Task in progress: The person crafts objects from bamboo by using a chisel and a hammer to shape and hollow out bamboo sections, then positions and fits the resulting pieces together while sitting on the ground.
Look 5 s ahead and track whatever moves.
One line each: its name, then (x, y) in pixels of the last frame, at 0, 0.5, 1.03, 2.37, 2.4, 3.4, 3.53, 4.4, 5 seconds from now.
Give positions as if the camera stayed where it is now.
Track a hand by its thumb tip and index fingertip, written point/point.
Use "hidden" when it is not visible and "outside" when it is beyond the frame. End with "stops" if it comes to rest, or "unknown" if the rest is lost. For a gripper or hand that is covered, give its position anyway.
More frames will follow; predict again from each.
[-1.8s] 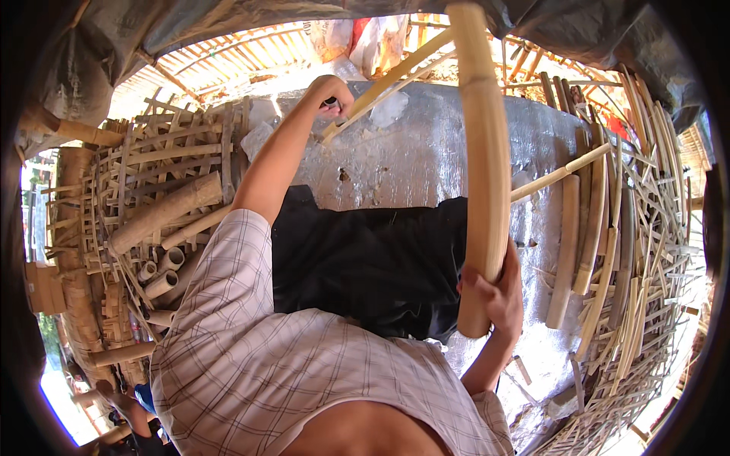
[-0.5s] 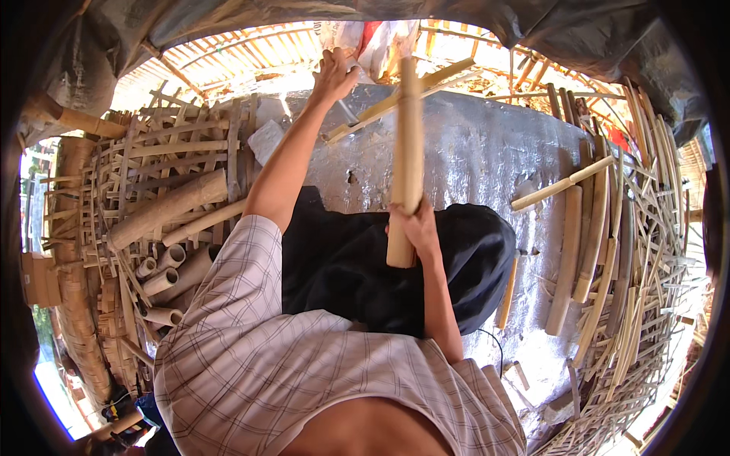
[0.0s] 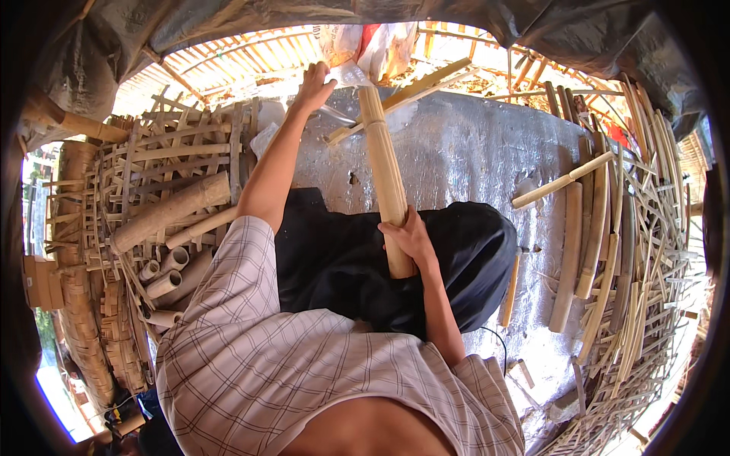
thick hollow bamboo tube: (386, 177) (402, 193) (413, 130) (337, 124) (347, 119) (363, 116) (383, 113) (369, 138) (377, 153)
metal-handled knife: (346, 75) (315, 136) (298, 137) (293, 157) (295, 156) (311, 155) (312, 157) (294, 203) (265, 227)
yellowish split bamboo slat with node: (399, 97) (404, 100) (271, 74) (250, 123) (251, 122) (327, 233) (327, 233) (327, 233) (319, 232)
tan split bamboo slat: (417, 95) (412, 109) hidden (268, 104) (267, 102) (252, 169) stops
left hand: (337, 83)/(327, 74) (294, 144)/(293, 135) (285, 156)/(282, 155) (278, 176)/(275, 172) (279, 176)/(277, 172) (297, 175)/(294, 168) (294, 177)/(291, 171) (308, 239)/(299, 248) (290, 257)/(293, 267)
right hand: (380, 226)/(396, 214) (416, 275)/(423, 251) (384, 238)/(405, 209) (335, 178)/(361, 150) (334, 174)/(362, 148) (367, 180)/(392, 161) (367, 163)/(395, 147) (410, 184)/(415, 158) (340, 225)/(349, 205)

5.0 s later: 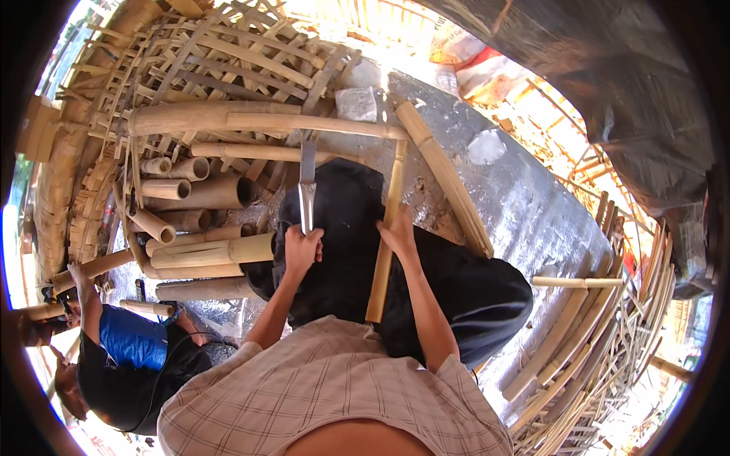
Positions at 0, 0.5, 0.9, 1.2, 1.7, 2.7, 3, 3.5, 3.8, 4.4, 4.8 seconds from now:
metal-handled knife: (307, 188) (301, 201) (301, 207) (303, 205) (301, 203) (285, 180) (286, 177) (289, 169) (281, 176) (288, 166) (292, 166)
yellowish split bamboo slat with node: (388, 234) (295, 112) (278, 112) (260, 113) (296, 176) (509, 344) (508, 396) (627, 385) (576, 413) stops
tan split bamboo slat: (319, 123) (319, 123) (319, 123) (298, 121) (326, 176) (458, 319) (501, 332) (624, 390) (558, 427) hidden hidden
left hand: (320, 230)/(318, 241) (322, 232)/(323, 247) (321, 232)/(323, 247) (322, 229)/(322, 243) (319, 226)/(319, 240) (296, 201)/(294, 210) (300, 198)/(298, 207) (299, 195)/(296, 205) (298, 198)/(295, 209) (295, 192)/(290, 202) (301, 194)/(286, 200)
right hand: (379, 219)/(395, 205) (351, 152)/(350, 123) (320, 133)/(312, 110) (316, 132)/(310, 111) (341, 183)/(334, 164) (478, 321)/(493, 304) (471, 336)/(484, 333) (620, 393)/(637, 382) (569, 396)/(577, 396) (590, 331)/(594, 330) (594, 326)/(600, 326)

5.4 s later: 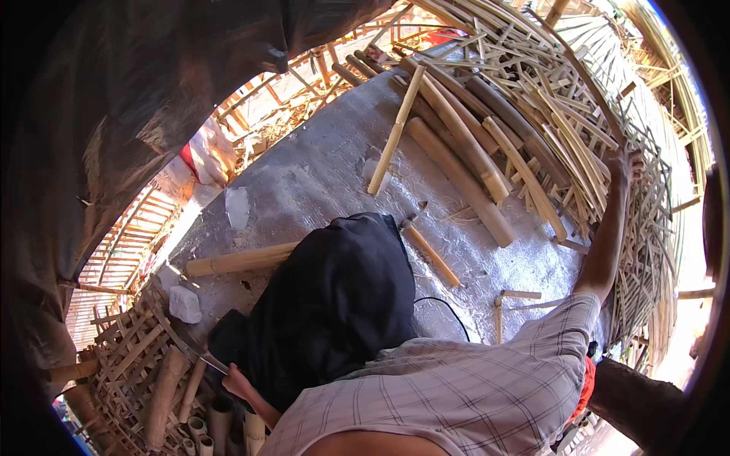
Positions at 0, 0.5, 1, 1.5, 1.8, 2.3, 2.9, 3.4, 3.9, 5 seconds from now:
thick hollow bamboo tube: (251, 259) (251, 259) (251, 259) (251, 259) (251, 259) (251, 259) (251, 259) (243, 261) (166, 222) (182, 247)
metal-handled knife: (211, 361) (211, 363) (217, 356) (213, 368) (213, 363) (217, 368) (221, 368) (216, 369) (215, 367) (125, 310)
narrow pale bamboo strip: (396, 130) (393, 130) (524, 118) hidden hidden hidden hidden hidden hidden hidden
left hand: (231, 364)/(237, 372) (233, 365)/(242, 370) (237, 365)/(243, 372) (234, 370)/(239, 376) (233, 368)/(236, 374) (236, 370)/(242, 376) (243, 374)/(250, 379) (238, 375)/(247, 381) (238, 372)/(246, 378) (159, 328)/(163, 333)
right hand: (610, 151)/(617, 137) (384, 150)/(400, 142) (519, 127)/(522, 127) (497, 170)/(504, 167) (373, 195)/(371, 203) (354, 255)/(370, 226) (269, 266)/(254, 238) (272, 265)/(255, 247) (220, 251)/(210, 221) (222, 272)/(215, 242)

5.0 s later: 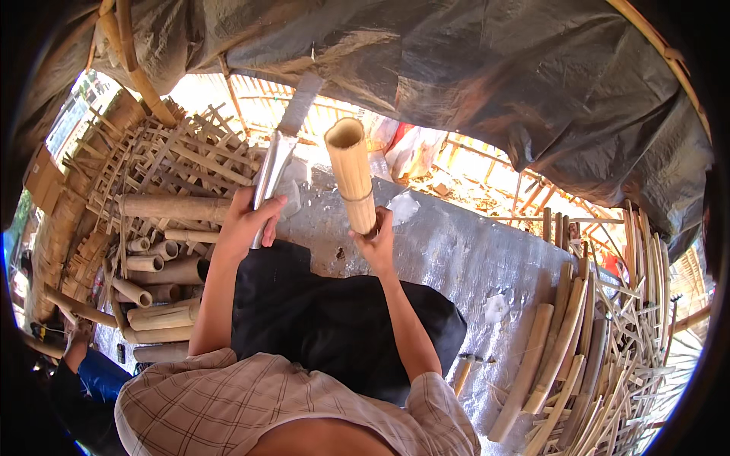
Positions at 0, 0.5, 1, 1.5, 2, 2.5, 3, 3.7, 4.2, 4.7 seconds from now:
thick hollow bamboo tube: (355, 182) (349, 188) (349, 183) (364, 192) (380, 219) (372, 215) (392, 201) (386, 193) (387, 194) (362, 203)
metal-handled knife: (279, 154) (298, 174) (294, 179) (329, 192) (399, 237) (374, 240) (401, 246) (410, 239) (404, 240) (385, 235)
left hand: (284, 200)/(278, 206) (291, 221)/(278, 230) (286, 232)/(282, 220) (326, 247)/(307, 236) (348, 260)/(341, 218) (383, 235)/(405, 177) (398, 226)/(400, 174) (384, 211)/(388, 172) (385, 212)/(389, 175) (359, 234)/(344, 190)
right hand: (350, 231)/(373, 210) (351, 230)/(373, 210) (353, 230)/(374, 209) (357, 245)/(362, 233) (376, 262)/(394, 260) (357, 273)/(380, 261) (381, 279)/(403, 262) (397, 269)/(419, 271) (396, 267)/(422, 264) (369, 258)/(396, 246)

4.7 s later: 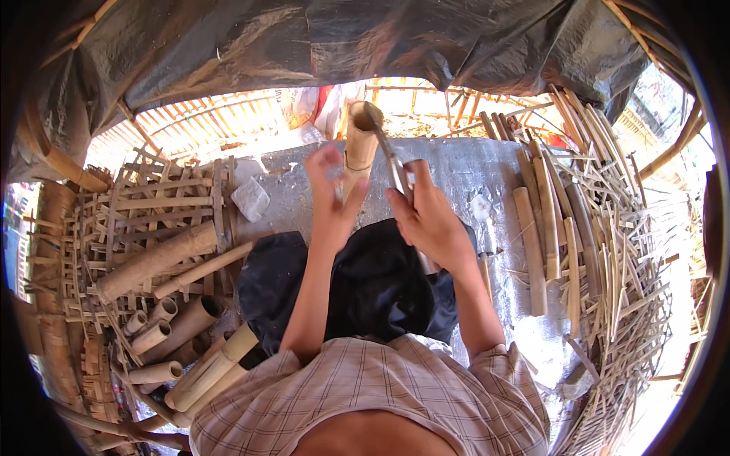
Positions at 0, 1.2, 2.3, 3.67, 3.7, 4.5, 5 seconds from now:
thick hollow bamboo tube: (360, 152) (326, 165) (367, 161) (367, 159) (366, 159) (371, 160) (374, 162)
metal-handled knife: (395, 169) (244, 190) (321, 151) (305, 119) (304, 119) (311, 112) (312, 121)
wooden-handled hammer: hidden (475, 280) (416, 122) outside outside (418, 107) (413, 105)
left hand: (369, 178)/(334, 149) (261, 232)/(251, 224) (298, 193)/(286, 169) (248, 139)/(265, 126) (247, 138)/(263, 125) (257, 135)/(275, 118) (255, 138)/(275, 125)
right hand: (390, 193)/(405, 174) (474, 296)/(477, 296) (449, 158)/(468, 171) (474, 32)/(482, 35) (474, 30)/(483, 37) (467, 105)/(470, 95) (457, 121)/(465, 109)

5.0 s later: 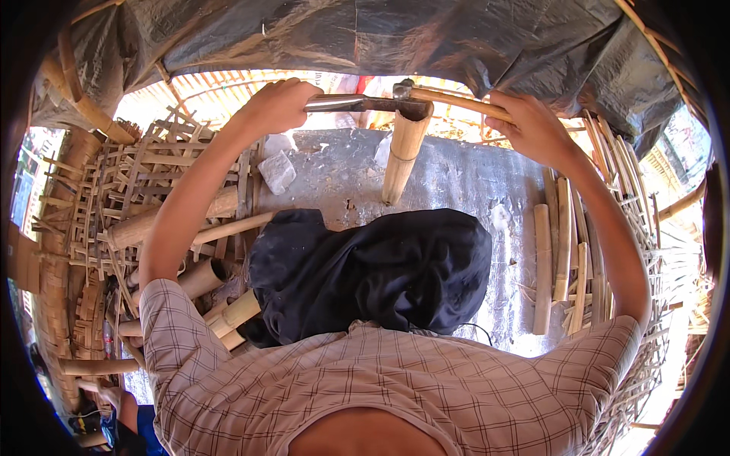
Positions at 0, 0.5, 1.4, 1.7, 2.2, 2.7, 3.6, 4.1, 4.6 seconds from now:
thick hollow bamboo tube: (405, 150) (405, 150) (407, 149) (407, 151) (407, 146) (410, 146) (410, 139) (399, 136) (385, 132)
metal-handled knife: (351, 103) (350, 101) (354, 98) (356, 101) (358, 100) (362, 100) (387, 154) (383, 161) (368, 155)
wooden-handled hammer: (451, 99) (450, 110) (454, 98) (459, 114) (465, 52) (458, 79) (463, 122) (469, 102) (441, 141)
left hand: (294, 110)/(314, 101) (295, 107)/(315, 99) (300, 107)/(320, 95) (300, 106)/(320, 96) (303, 105)/(322, 94) (309, 106)/(325, 98) (392, 189)/(389, 184) (395, 195)/(390, 190) (388, 192)/(382, 187)
right hand: (490, 122)/(499, 112) (487, 141)/(499, 137) (508, 114)/(513, 111) (516, 114)/(516, 117) (517, 95)/(518, 92) (513, 107)/(515, 107) (478, 162)/(488, 177) (490, 151)/(496, 142) (497, 159)/(496, 150)

